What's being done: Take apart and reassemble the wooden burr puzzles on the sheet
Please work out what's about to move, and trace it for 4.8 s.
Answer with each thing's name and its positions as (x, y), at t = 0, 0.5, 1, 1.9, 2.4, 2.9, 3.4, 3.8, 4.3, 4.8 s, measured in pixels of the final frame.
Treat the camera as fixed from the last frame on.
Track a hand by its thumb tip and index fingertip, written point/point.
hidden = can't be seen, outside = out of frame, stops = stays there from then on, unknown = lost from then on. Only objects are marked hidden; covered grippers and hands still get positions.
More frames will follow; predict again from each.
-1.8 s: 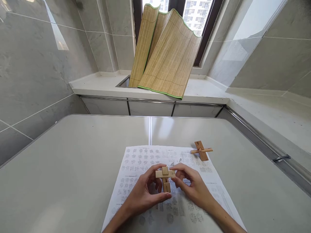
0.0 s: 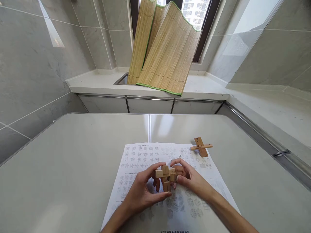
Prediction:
light notched wooden block: (166, 181) (171, 192) (167, 182) (183, 151) (187, 148) stops
light notched wooden block: (164, 173) (171, 183) (165, 176) (183, 151) (187, 148) stops
light notched wooden block: (172, 177) (172, 187) (168, 177) (184, 153) (188, 150) stops
left hand: (172, 196)/(167, 167) (174, 211)/(174, 175) (172, 196)/(168, 167) (163, 173)/(160, 162) (162, 171)/(161, 166) (162, 171)/(162, 172) (161, 170)/(163, 172) stops
right hand: (176, 178)/(171, 169) (177, 193)/(174, 175) (172, 175)/(172, 182) (186, 152)/(186, 158) (191, 149)/(192, 153) (180, 158)/(183, 164) (180, 157)/(184, 164) (180, 157)/(184, 164) (195, 148)/(198, 162) (204, 145)/(207, 151)

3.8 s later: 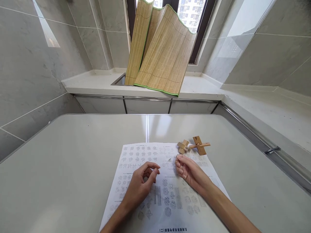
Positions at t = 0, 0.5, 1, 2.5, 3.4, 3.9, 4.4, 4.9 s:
flat brown notched slat: (199, 146) (199, 146) (201, 142) (161, 171) (163, 171) (166, 173) (164, 170) (141, 156)
flat brown notched slat: (199, 146) (199, 146) (201, 142) (158, 176) (157, 176) (157, 177) (162, 165) (168, 156)
flat brown slat with closed slot: (199, 146) (199, 146) (200, 142) (161, 178) (161, 177) (164, 179) (165, 168) (171, 159)
left hand: (159, 169)/(160, 171) (159, 169)/(161, 171) (158, 169)/(160, 172) (168, 196)/(161, 161) (170, 198)/(161, 160) (172, 203)/(162, 160) (163, 178)/(160, 174) (143, 157)/(140, 159)
right hand: (177, 156)/(181, 163) (192, 147)/(194, 160) (200, 145)/(203, 150) (172, 169)/(177, 183) (171, 168)/(173, 182) (170, 172)/(171, 182) (171, 170)/(173, 180) (176, 161)/(171, 167)

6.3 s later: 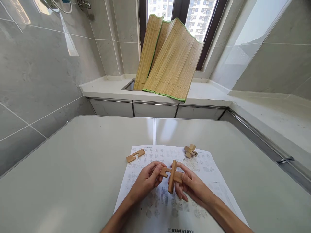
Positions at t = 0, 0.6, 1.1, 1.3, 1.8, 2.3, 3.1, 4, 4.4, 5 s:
flat brown notched slat: (170, 173) (169, 172) (168, 170) (168, 170) (168, 170) (169, 171) (170, 170) (163, 166) (166, 171) (164, 172)
flat brown slat with closed slot: (173, 176) (180, 177) (179, 174) (180, 175) (179, 174) (181, 174) (183, 173) (178, 172) (173, 176) (170, 177)
left hand: (163, 165)/(166, 171) (163, 165)/(166, 170) (162, 163)/(165, 167) (162, 164)/(165, 168) (162, 163)/(165, 167) (163, 165)/(165, 169) (163, 165)/(165, 169) (157, 165)/(158, 167) (161, 173)/(161, 172) (169, 185)/(169, 171)
right hand: (181, 174)/(170, 169) (182, 172)/(174, 170) (180, 172)/(175, 170) (181, 173)/(177, 170) (181, 171)/(175, 169) (183, 171)/(174, 167) (184, 170)/(179, 167) (176, 170)/(177, 157) (178, 173)/(174, 164) (174, 175)/(170, 165)

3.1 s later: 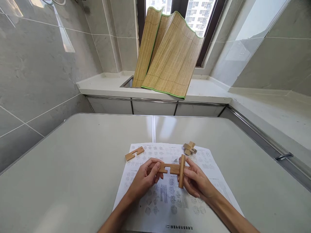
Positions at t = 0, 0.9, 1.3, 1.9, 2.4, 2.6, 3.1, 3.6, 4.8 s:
light notched wooden block: (190, 148) (190, 148) (190, 148) (190, 148) (190, 148) (190, 148) (190, 148) (190, 148) (169, 167)
light notched wooden block: (190, 148) (190, 148) (190, 148) (190, 148) (190, 148) (190, 148) (190, 148) (190, 148) (169, 167)
light notched wooden block: (190, 150) (190, 150) (190, 150) (190, 150) (190, 150) (190, 150) (190, 150) (190, 150) (170, 167)
flat brown notched slat: (169, 168) (162, 164) (165, 168) (163, 170) (158, 173) (153, 163) (139, 157) (136, 154) (134, 154)
flat brown slat with closed slot: (182, 171) (177, 169) (172, 174) (169, 174) (161, 174) (155, 167) (142, 163) (138, 159) (136, 160)
left hand: (162, 163)/(164, 167) (156, 163)/(156, 165) (160, 171)/(160, 170) (167, 183)/(168, 169) (161, 177)/(167, 165) (154, 170)/(159, 160) (143, 164)/(143, 151) (138, 161)/(135, 148) (172, 178)/(169, 158)
right hand: (183, 167)/(178, 164) (174, 168)/(176, 154) (177, 171)/(173, 161) (172, 172)/(169, 162) (170, 176)/(165, 163) (172, 175)/(167, 164) (172, 175)/(167, 165) (173, 170)/(169, 167) (179, 165)/(176, 171)

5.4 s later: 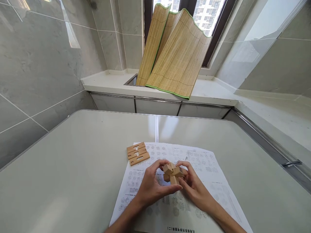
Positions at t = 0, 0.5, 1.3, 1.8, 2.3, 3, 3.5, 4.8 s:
light notched wooden block: (173, 173) (170, 172) (167, 167) (164, 161) (169, 170) (164, 175) (167, 179) (124, 177)
light notched wooden block: (173, 173) (170, 172) (170, 168) (167, 168) (175, 169) (178, 179) (177, 179) (131, 168)
light notched wooden block: (174, 173) (171, 172) (175, 177) (171, 173) (172, 176) (172, 176) (172, 177) (128, 172)
left hand: (180, 187)/(172, 167) (179, 180)/(169, 171) (173, 171)/(168, 168) (170, 171)/(164, 157) (176, 182)/(168, 159) (168, 188)/(168, 166) (176, 196)/(174, 167) (133, 172)/(123, 162)
right hand: (178, 175)/(176, 167) (177, 173)/(174, 166) (177, 183)/(175, 164) (171, 183)/(170, 161) (180, 170)/(175, 170) (179, 166)/(179, 174) (179, 166)/(175, 171) (176, 170)/(174, 171)

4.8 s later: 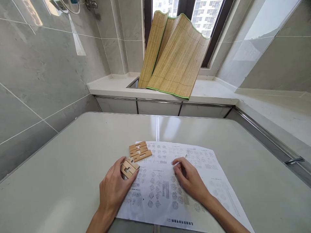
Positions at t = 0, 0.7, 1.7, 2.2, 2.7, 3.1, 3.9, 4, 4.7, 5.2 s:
flat brown notched slat: (138, 146) (138, 146) (150, 144) (172, 157) (173, 158) (174, 157) hidden hidden hidden hidden
flat brown notched slat: (139, 151) (139, 151) (152, 149) (176, 165) (176, 169) (177, 170) (172, 159) (173, 159) stops
flat brown slat with closed slot: (142, 156) (142, 156) (155, 154) (181, 172) (184, 179) (189, 179) (181, 154) (182, 155) (181, 159) (181, 161)
left hand: (135, 168)/(126, 159) (135, 149)/(133, 147) (155, 157)/(151, 146) (170, 161)/(168, 158) (170, 161)/(167, 162) (174, 173)/(171, 170) (172, 160)/(174, 167) (173, 161)/(174, 168) (172, 162)/(175, 169) (172, 163)/(176, 171)
right hand: (176, 166)/(173, 167) (177, 165)/(174, 168) (195, 164)/(191, 167) (188, 173)/(186, 166) (185, 182)/(185, 176) (189, 180)/(191, 180) (184, 158)/(177, 147) (184, 160)/(178, 147) (183, 166)/(177, 149) (181, 168)/(176, 150)

